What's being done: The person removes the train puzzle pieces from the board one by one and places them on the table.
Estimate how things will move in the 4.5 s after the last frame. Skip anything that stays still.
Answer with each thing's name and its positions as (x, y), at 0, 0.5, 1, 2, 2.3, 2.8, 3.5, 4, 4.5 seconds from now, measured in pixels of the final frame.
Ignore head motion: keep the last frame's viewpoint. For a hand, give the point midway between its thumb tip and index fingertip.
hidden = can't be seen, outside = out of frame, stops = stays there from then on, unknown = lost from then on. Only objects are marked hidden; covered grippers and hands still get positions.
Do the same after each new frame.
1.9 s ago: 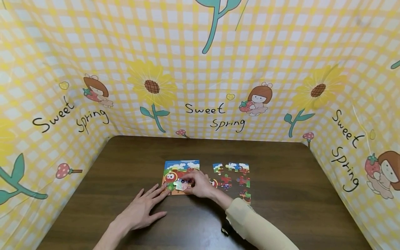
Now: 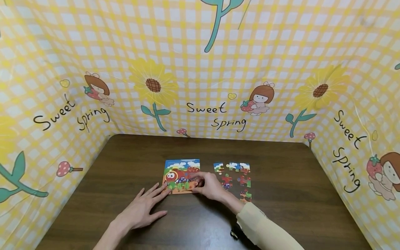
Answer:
orange and green edge puzzle piece: (187, 186) (198, 186) (217, 189) (230, 196) stops
right hand: (184, 183) (193, 184) (212, 186) (225, 194) (225, 195) (224, 191) (211, 182) (186, 177) (177, 181)

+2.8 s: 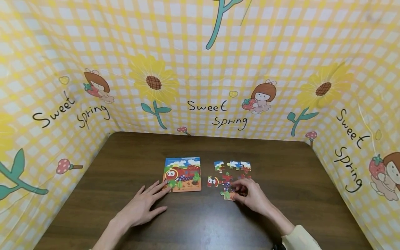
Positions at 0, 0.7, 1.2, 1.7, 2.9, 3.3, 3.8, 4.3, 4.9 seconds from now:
left hand: (164, 196) (156, 186) (158, 179) stops
right hand: (224, 190) (212, 181) (186, 176) (177, 179) (171, 182) (170, 181) (168, 183) (167, 185) (166, 187)

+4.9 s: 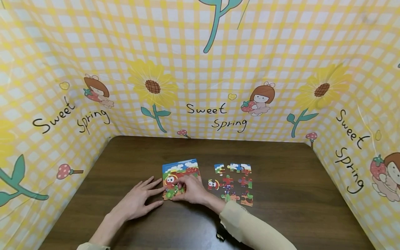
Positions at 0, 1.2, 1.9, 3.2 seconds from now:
green cactus corner puzzle piece: (171, 193) (175, 192) (182, 189) hidden
right hand: (166, 191) (170, 190) (178, 182) unknown

